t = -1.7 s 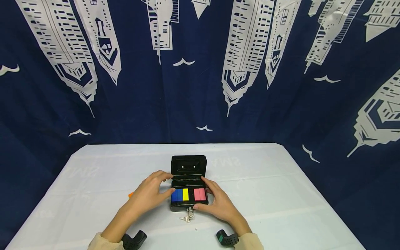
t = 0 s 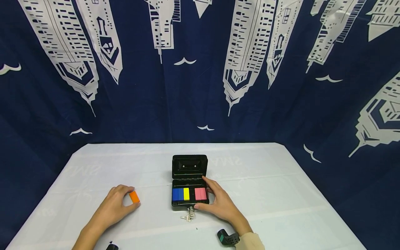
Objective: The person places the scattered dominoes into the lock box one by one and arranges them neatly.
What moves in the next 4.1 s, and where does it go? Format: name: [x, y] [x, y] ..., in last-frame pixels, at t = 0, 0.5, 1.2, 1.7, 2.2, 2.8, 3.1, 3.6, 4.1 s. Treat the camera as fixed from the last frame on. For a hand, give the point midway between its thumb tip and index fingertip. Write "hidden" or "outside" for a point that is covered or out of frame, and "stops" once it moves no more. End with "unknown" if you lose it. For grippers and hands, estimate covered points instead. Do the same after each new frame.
orange domino: [134, 197] [135, 198] [137, 197] [141, 192] [148, 188] [159, 185] [164, 186] [175, 187] [182, 187]
left hand: [141, 197] [141, 199] [142, 197] [147, 191] [154, 188] [165, 186] [170, 186] [181, 187] [188, 187]

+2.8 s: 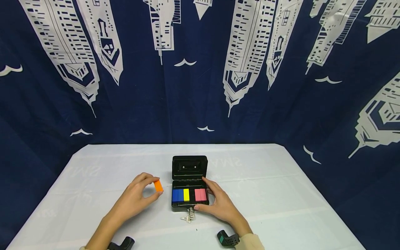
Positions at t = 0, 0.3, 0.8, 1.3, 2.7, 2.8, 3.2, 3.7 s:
orange domino: [159, 186] [164, 186] [175, 188] [182, 188] [193, 193] stops
left hand: [165, 187] [170, 187] [181, 188] [188, 188] [198, 194] stops

